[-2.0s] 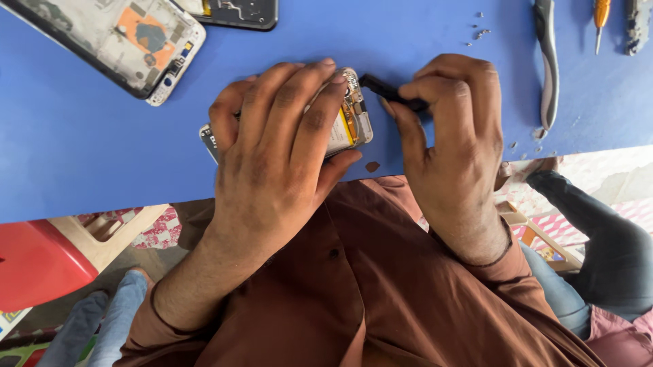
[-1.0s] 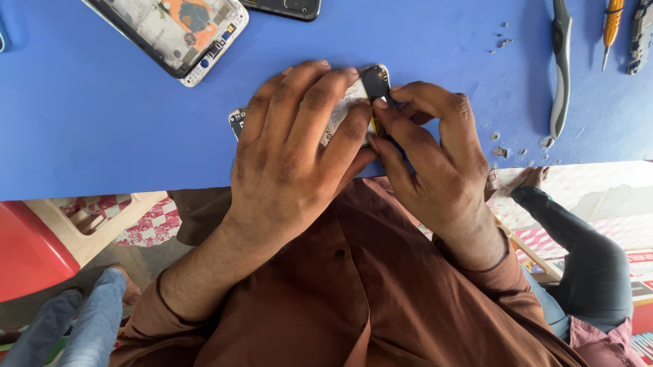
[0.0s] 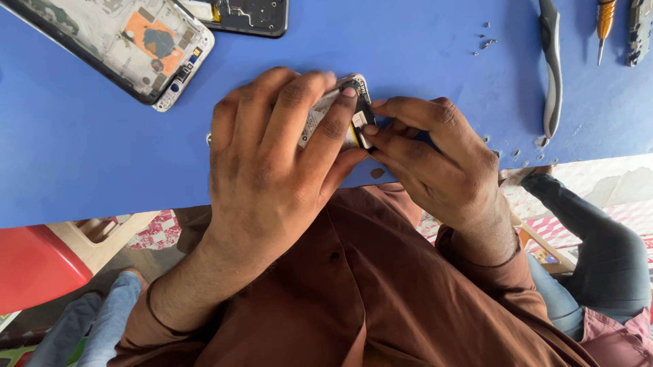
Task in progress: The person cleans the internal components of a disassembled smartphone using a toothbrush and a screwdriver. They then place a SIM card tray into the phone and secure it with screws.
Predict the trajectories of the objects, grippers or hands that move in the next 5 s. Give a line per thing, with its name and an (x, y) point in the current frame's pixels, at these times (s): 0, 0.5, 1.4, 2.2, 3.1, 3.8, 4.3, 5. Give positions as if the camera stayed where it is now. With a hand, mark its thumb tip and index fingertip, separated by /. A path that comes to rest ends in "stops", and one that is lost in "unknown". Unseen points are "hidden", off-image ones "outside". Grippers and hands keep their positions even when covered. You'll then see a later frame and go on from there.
left hand: (367, 154)/(348, 93) (375, 155)/(351, 81) (366, 146)/(355, 94) (368, 144)/(356, 100) (356, 170)/(358, 107) (355, 162)/(354, 103) (352, 125)/(347, 105) (353, 157)/(350, 105)
right hand: (367, 144)/(373, 133) (372, 146)/(385, 136) (441, 119)/(417, 122) (432, 121)/(406, 124) (363, 152)/(360, 152) (365, 139)/(367, 129) (364, 136)/(367, 128) (378, 122)/(372, 121)

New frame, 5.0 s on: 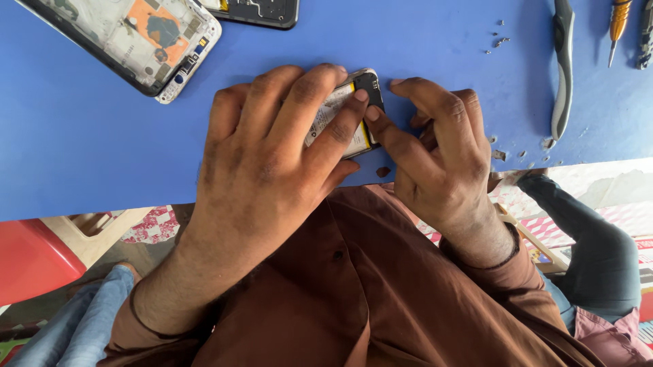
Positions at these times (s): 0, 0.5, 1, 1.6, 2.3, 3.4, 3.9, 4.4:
left hand: (354, 153)/(352, 100) (349, 167)/(349, 102) (347, 141)/(339, 106) (331, 130)/(320, 125) (343, 141)/(361, 113) (349, 148)/(364, 135) (347, 142)/(361, 135) (348, 144)/(365, 129)
right hand: (379, 118)/(374, 117) (414, 122)/(379, 102) (364, 146)/(375, 92) (358, 141)/(368, 83) (376, 130)/(378, 42) (442, 83)/(457, 53) (517, 97)/(523, 75) outside/(645, 80)

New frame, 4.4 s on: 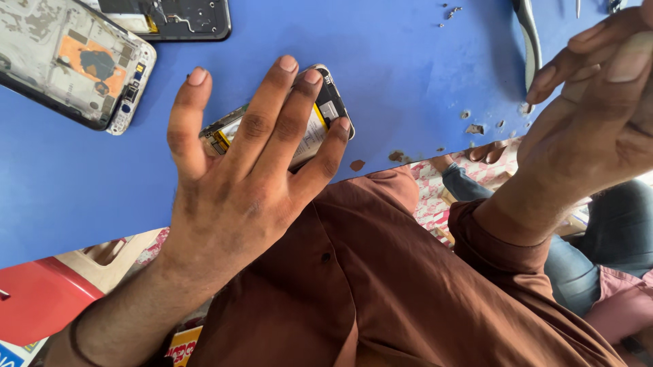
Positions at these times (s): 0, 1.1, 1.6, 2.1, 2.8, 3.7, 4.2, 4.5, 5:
opened smartphone with yellow-edged battery: (270, 133) (266, 130) (260, 131) (261, 138) (270, 131) (261, 138) (250, 145) stops
small black speaker module: (332, 101) (334, 102) (328, 102) (329, 107) (333, 103) (327, 109) (308, 117) stops
orange precision screwdriver: (578, 5) (578, 5) (578, 5) (578, 5) (578, 5) (578, 5) outside outside outside
left hand: (312, 146)/(326, 128) (315, 143)/(321, 129) (310, 143)/(311, 137) (311, 139)/(306, 146) (316, 136)/(318, 130) (305, 146)/(314, 129) (288, 151)/(307, 128) (311, 179)/(306, 133) (320, 189)/(311, 130)
right hand: (634, 58)/(614, 22) (341, 126)/(331, 98) (338, 123)/(328, 96) (342, 120)/(323, 101) (520, 117)/(513, 93) (589, 68)/(591, 40) (526, 42)/(554, 4) (530, 38)/outside (572, 5)/outside

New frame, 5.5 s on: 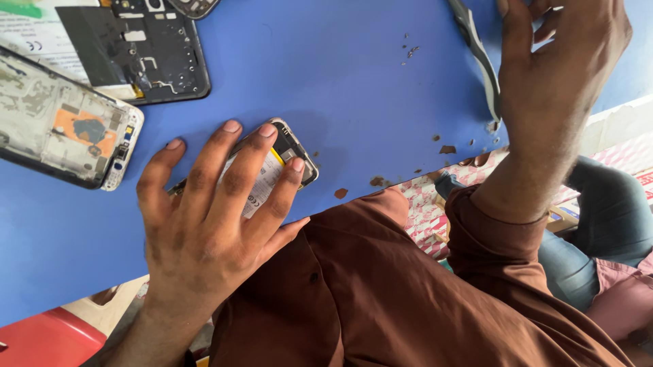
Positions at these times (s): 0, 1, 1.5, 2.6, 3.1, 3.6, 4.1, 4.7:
opened smartphone with yellow-edged battery: (239, 181) (240, 180) (242, 179) (240, 180) (223, 183) (219, 185) (218, 185) (214, 186)
small black speaker module: (292, 151) (294, 145) (293, 148) (289, 147) (277, 151) (273, 152) (271, 152) (266, 153)
orange precision screwdriver: (528, 11) (536, 48) (470, 38) (462, 74) (331, 190) (294, 204) (292, 207) (276, 206)
left hand: (310, 209)/(292, 164) (310, 203)/(291, 165) (311, 210)/(295, 163) (303, 207)/(285, 169) (277, 203)/(265, 179) (260, 201)/(261, 177) (269, 201)/(260, 178) (260, 204)/(254, 178)
right hand: (513, 13)/(525, 10) (537, 38)/(532, 39) (481, 18)/(513, 13) (465, 52)/(471, 49) (359, 154)/(451, 142) (339, 158)/(405, 149) (336, 156)/(409, 148) (328, 150)/(388, 141)

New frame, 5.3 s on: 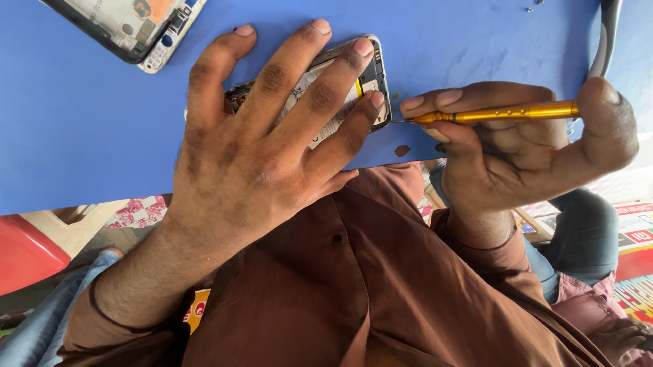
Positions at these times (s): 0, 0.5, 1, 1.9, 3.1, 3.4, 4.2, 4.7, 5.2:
orange precision screwdriver: (497, 113) (489, 115) (494, 114) (489, 121) (489, 120) (484, 118) (483, 125) (470, 130) (441, 155)
left hand: (339, 139)/(347, 109) (341, 146)/(343, 112) (341, 145)/(342, 110) (340, 147)/(342, 107) (335, 144)/(336, 111) (335, 143)/(336, 111) (330, 142)/(330, 115) (328, 139)/(328, 113) (320, 133)/(328, 106)
right hand: (440, 101)/(598, 93) (435, 100)/(584, 94) (436, 109)/(591, 95) (432, 118)/(576, 103) (437, 110)/(588, 102) (433, 104)/(581, 99) (429, 109)/(583, 110) (413, 116)/(563, 121) (476, 174)/(424, 131)

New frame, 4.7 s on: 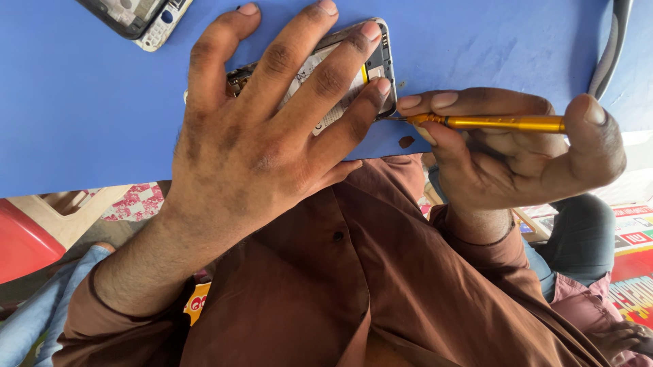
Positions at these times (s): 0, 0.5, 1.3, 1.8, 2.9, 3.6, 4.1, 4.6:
opened smartphone with yellow-edged battery: (299, 86) (296, 87) (295, 88) (296, 90) (311, 62) (318, 64) stops
small black speaker module: (380, 65) (377, 66) (375, 73) (378, 75) (401, 53) (408, 53) stops
orange precision screwdriver: (486, 121) (454, 147) (436, 168) (426, 164) (467, 135) (469, 144) (462, 140) (480, 136)
left hand: (339, 127)/(340, 100) (331, 121)/(340, 93) (328, 123)/(333, 96) (348, 113)/(344, 89) (363, 163)/(384, 72) (367, 161)/(390, 72) stops
right hand: (425, 107)/(587, 112) (490, 167)/(438, 121) (388, 148)/(461, 176) (390, 157)/(485, 162) (423, 129)/(538, 106) (416, 128)/(533, 105) (417, 143)/(543, 123) (430, 162)/(543, 133)

